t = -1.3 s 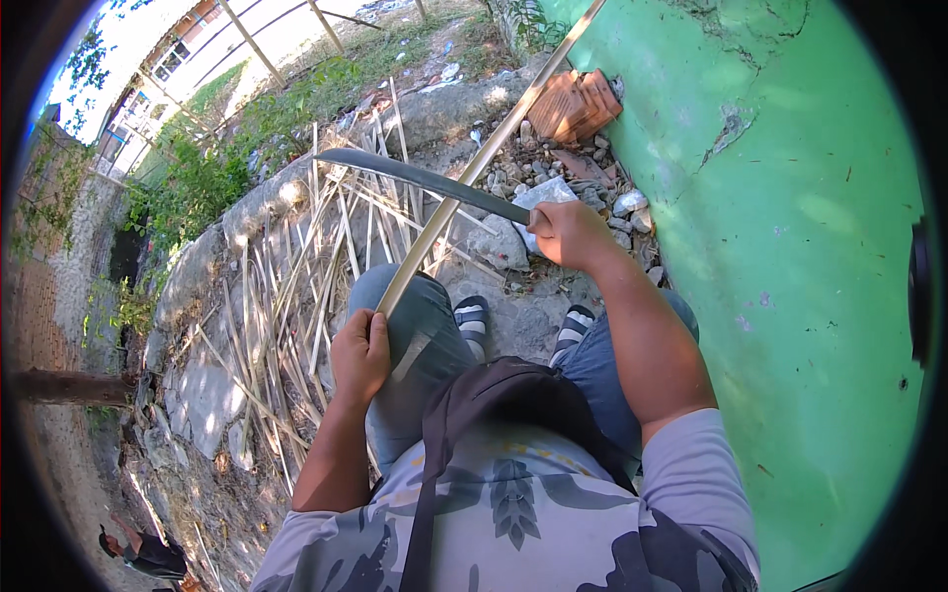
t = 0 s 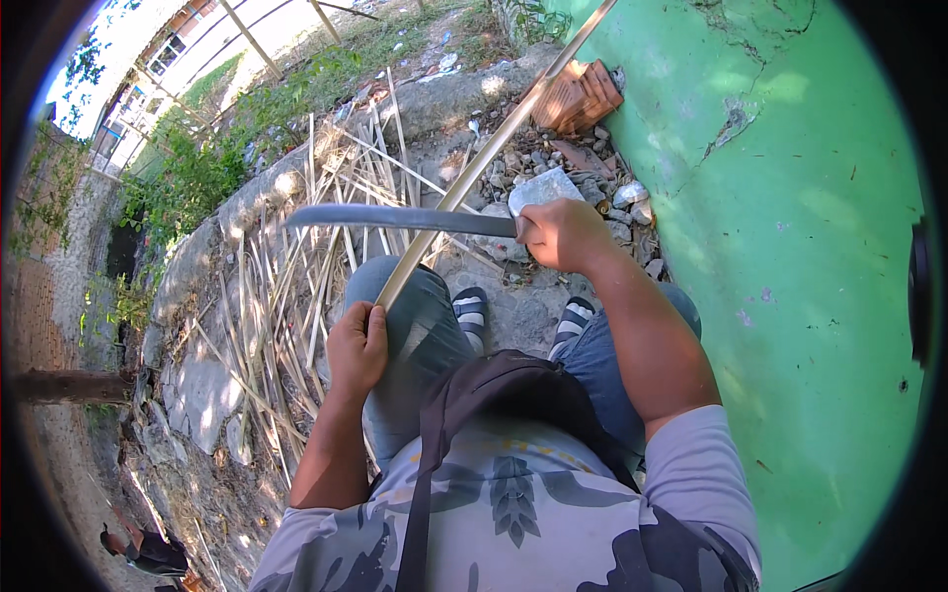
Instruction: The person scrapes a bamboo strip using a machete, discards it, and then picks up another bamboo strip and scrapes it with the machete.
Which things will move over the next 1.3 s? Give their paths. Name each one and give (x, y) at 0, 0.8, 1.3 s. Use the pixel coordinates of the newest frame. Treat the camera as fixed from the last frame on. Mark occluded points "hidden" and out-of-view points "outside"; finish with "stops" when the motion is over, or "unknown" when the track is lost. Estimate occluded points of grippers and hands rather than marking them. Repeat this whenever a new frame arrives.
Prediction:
long dark machete: (419, 219) (447, 163) (466, 148)

